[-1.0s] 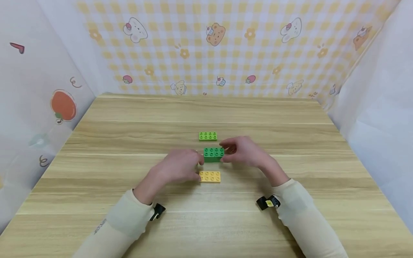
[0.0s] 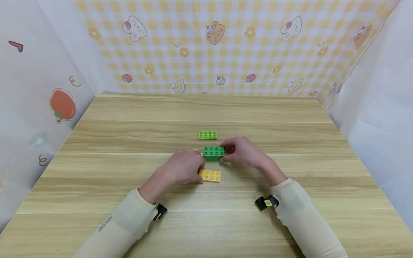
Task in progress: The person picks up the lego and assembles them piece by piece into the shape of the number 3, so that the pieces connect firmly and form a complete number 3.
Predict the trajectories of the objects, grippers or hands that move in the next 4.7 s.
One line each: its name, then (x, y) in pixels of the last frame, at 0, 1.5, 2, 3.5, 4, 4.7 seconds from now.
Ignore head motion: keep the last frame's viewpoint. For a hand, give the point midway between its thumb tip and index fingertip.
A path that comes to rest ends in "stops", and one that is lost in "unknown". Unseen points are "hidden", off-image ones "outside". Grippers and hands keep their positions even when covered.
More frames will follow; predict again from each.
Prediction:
dark green square lego brick: (219, 153) (221, 153) (221, 157) (217, 164) stops
right hand: (217, 155) (220, 156) (220, 159) (217, 168) stops

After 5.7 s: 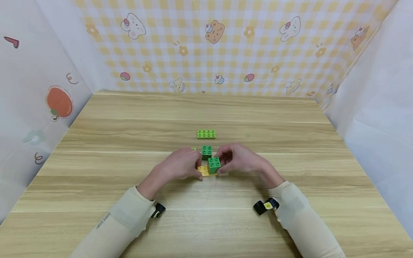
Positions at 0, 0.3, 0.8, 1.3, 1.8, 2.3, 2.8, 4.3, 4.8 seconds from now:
left hand: (197, 178) (197, 178) (197, 177) (197, 177) (197, 177) (197, 177) (197, 178) (183, 157) (183, 157)

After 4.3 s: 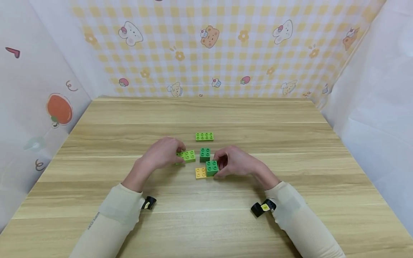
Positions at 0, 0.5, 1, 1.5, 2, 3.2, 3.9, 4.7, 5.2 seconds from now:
lime green flat lego plate: (187, 156) (187, 156) (186, 156) (186, 156) (186, 156) (189, 151) (193, 152) (199, 155) (202, 159)
left hand: (182, 159) (181, 160) (181, 161) (181, 161) (181, 161) (184, 156) (190, 158) (196, 159) (197, 165)

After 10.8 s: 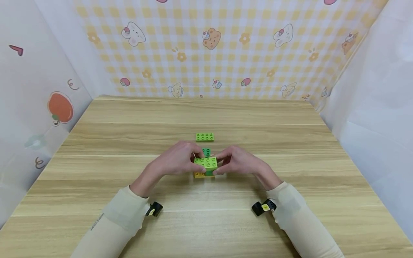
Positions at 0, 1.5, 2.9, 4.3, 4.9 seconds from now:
right hand: (208, 171) (214, 155) (209, 155) stops

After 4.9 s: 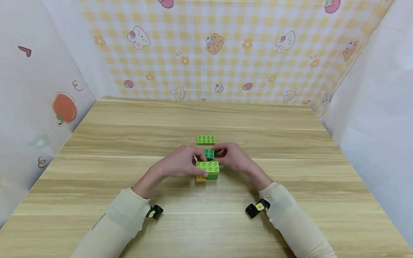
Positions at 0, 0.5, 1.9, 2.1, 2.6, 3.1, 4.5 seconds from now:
dark green square lego brick: (209, 154) (212, 153) (218, 149) (218, 149) (218, 148) (218, 149) (215, 154)
right hand: (207, 157) (209, 156) (216, 152) (216, 152) (218, 151) (217, 153) (215, 159)

